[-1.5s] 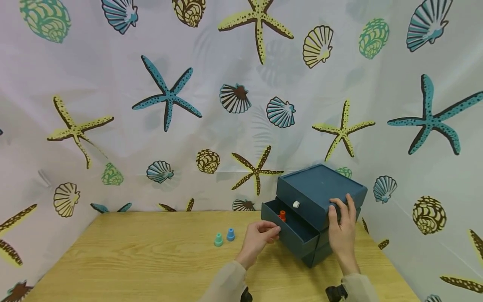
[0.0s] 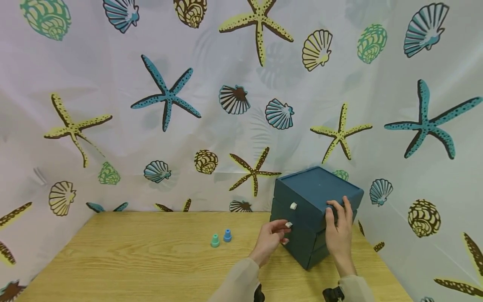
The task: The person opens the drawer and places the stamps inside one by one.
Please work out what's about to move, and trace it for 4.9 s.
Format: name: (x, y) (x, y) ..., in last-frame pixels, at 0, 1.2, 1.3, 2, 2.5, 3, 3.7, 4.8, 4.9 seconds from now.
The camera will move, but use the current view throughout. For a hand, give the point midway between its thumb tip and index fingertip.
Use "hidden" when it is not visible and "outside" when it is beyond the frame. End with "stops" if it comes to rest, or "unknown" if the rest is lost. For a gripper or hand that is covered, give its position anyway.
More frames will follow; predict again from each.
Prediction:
dark blue drawer with white tab: (291, 245) (291, 245) (291, 245) (290, 244) (286, 245) (281, 247) (279, 249) (275, 252) (275, 252)
left hand: (269, 219) (267, 230) (267, 230) (270, 231) (266, 234) (259, 237) (254, 241) (246, 245) (246, 245)

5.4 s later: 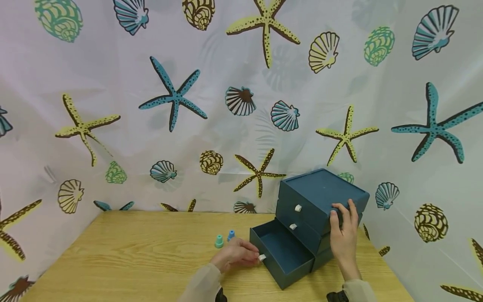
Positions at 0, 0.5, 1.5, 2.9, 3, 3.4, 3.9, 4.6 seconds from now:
mint green stamp: (219, 241) (219, 241) (219, 241) (219, 241) (219, 241) (217, 241) (226, 232) (238, 229)
left hand: (245, 243) (238, 239) (216, 226) (212, 228) (212, 228) (210, 227) (219, 220) (230, 219)

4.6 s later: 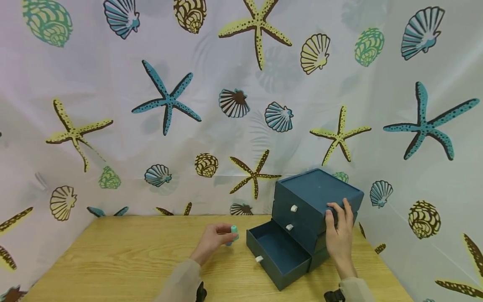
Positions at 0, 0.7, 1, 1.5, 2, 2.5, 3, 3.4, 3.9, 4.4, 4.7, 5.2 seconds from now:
mint green stamp: (234, 232) (246, 227) (249, 226) (260, 226) (262, 226) (263, 232) (263, 232) (263, 232) (261, 244) hidden hidden hidden
left hand: (226, 222) (236, 218) (239, 217) (248, 217) (250, 218) (250, 223) (251, 223) (251, 223) (250, 223) (250, 222) (245, 218) (232, 216)

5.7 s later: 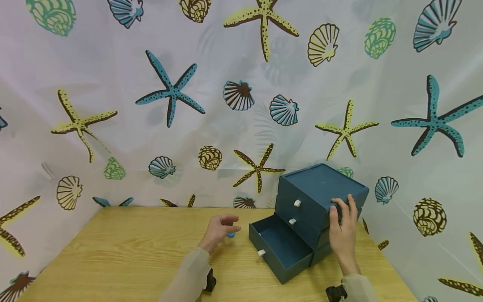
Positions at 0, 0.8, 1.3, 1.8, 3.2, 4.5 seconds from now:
blue stamp: (231, 234) (231, 231) (232, 231) (234, 231) (239, 219) (262, 219)
left hand: (227, 215) (224, 220) (223, 220) (225, 219) (230, 209) (251, 210)

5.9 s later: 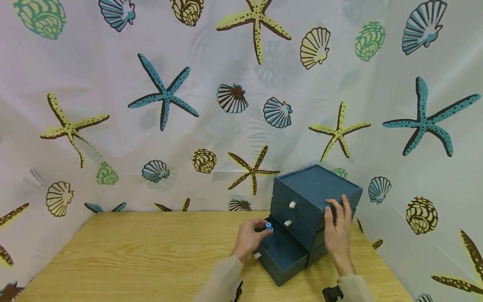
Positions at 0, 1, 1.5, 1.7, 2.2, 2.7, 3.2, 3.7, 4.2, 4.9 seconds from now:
blue stamp: (269, 228) (267, 243) (267, 243) (267, 243) (267, 243) (267, 243) (267, 243) (267, 243) (269, 242) (276, 237)
left hand: (255, 219) (257, 222) (253, 217) (251, 215) (242, 219) (242, 236) (243, 241) (245, 244) (247, 241) (254, 237)

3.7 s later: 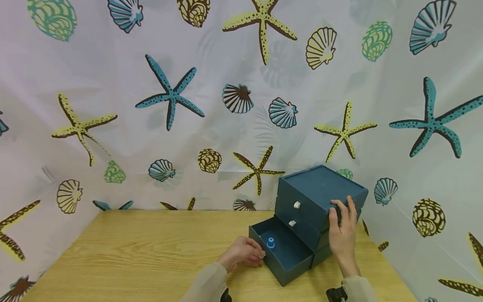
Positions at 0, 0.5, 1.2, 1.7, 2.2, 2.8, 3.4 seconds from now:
dark blue drawer with white tab: (278, 251) (280, 250) (283, 247) (285, 245) (288, 243) (291, 243) (293, 243)
blue stamp: (271, 242) (273, 241) (281, 237) (285, 234) (288, 232) hidden hidden
left hand: (249, 243) (252, 240) (258, 237) (263, 235) (265, 233) (269, 232) unknown

